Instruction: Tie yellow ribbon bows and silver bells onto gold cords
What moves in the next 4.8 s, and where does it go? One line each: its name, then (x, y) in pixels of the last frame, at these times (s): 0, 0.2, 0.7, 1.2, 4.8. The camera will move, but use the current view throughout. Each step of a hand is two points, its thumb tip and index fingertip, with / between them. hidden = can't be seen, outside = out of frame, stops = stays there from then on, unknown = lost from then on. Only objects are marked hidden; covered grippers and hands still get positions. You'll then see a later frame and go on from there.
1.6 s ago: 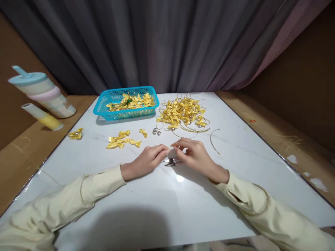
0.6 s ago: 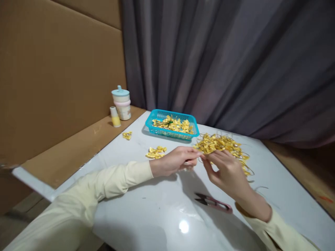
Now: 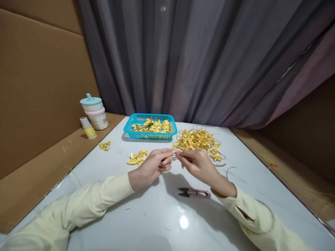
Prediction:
thin gold cord: (177, 153) (177, 153) (181, 167) (185, 177) (181, 181)
left hand: (176, 151)/(179, 155) (179, 152)/(183, 154) (177, 166)/(182, 172) (186, 179)/(179, 185) (179, 185)/(177, 183)
right hand: (177, 155)/(181, 167) (177, 157)/(183, 170) (176, 174)/(189, 180) (186, 181)/(182, 182) unknown

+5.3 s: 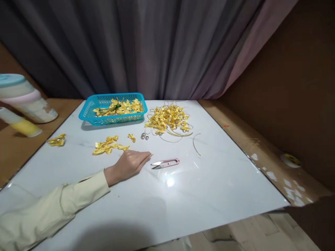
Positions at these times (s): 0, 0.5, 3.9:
left hand: (149, 157)/(151, 156) (147, 152)/(148, 154) (143, 160)/(144, 162)

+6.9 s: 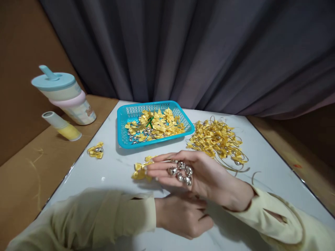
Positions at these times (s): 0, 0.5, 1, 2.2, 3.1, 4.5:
handful of silver bells: (181, 172) (200, 160) hidden (194, 165) stops
right hand: (171, 159)/(156, 159) (198, 149)/(197, 154) (180, 161)/(184, 163) (223, 199)/(217, 203) (220, 197)/(213, 205) (221, 195)/(208, 197)

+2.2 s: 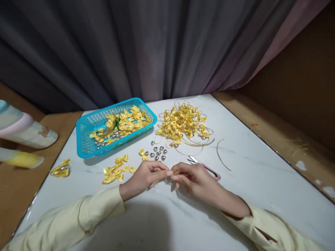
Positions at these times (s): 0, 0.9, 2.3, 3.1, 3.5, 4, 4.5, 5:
thin gold cord: (171, 174) (172, 173) (171, 170) (168, 167) (168, 168) (170, 167) stops
left hand: (172, 172)/(169, 177) (172, 170)/(170, 175) (171, 168)/(167, 175) (169, 167)/(166, 172) (166, 171)/(168, 168) (165, 173)/(171, 168) (168, 171)/(171, 168) (170, 167)/(171, 169)
right hand: (172, 174)/(170, 179) (174, 173)/(170, 182) (172, 172)/(166, 177) (176, 175)/(162, 171) (175, 172)/(164, 172) (176, 172)/(167, 170) stops

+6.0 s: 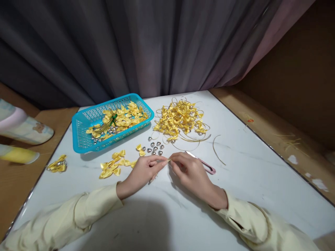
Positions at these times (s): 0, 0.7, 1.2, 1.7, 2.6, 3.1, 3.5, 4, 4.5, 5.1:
thin gold cord: (169, 160) (160, 153) (175, 140) (178, 139) (174, 126) (175, 118) (173, 121) (176, 129) (175, 127) (173, 120)
left hand: (168, 162)/(168, 163) (160, 150)/(154, 159) (174, 128)/(163, 140) (185, 120)/(183, 132) (168, 111)/(169, 122) (174, 105)/(180, 111) (170, 124)/(180, 121) (176, 123)/(173, 132) (176, 115)/(173, 125) (170, 107)/(169, 116)
right hand: (173, 162)/(168, 164) (182, 144)/(171, 136) (168, 137)/(165, 139) (179, 130)/(171, 140) (199, 109)/(181, 124) (184, 112)/(179, 128) (182, 116)/(178, 130) (173, 129)/(170, 126) (174, 122)/(180, 137) (171, 120)/(162, 119)

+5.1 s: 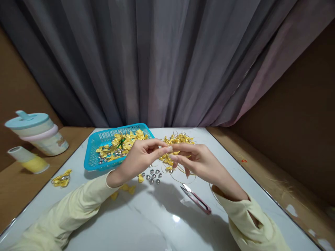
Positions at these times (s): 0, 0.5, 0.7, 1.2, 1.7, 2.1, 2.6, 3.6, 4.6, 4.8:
left hand: (171, 148)/(170, 152) (168, 147)/(168, 152) (168, 147)/(168, 152) (171, 147)/(166, 154) (172, 148)/(168, 155) (170, 154)/(170, 154) (169, 152)/(170, 155) (169, 155)/(171, 153) (162, 158)/(170, 151) (164, 158)/(170, 152)
right hand: (171, 155)/(165, 153) (172, 151)/(163, 149) (171, 150)/(162, 147) (175, 155)/(165, 154) (176, 155)/(165, 152) (177, 153)/(168, 159) (176, 156)/(167, 157) (177, 155)/(169, 159) stops

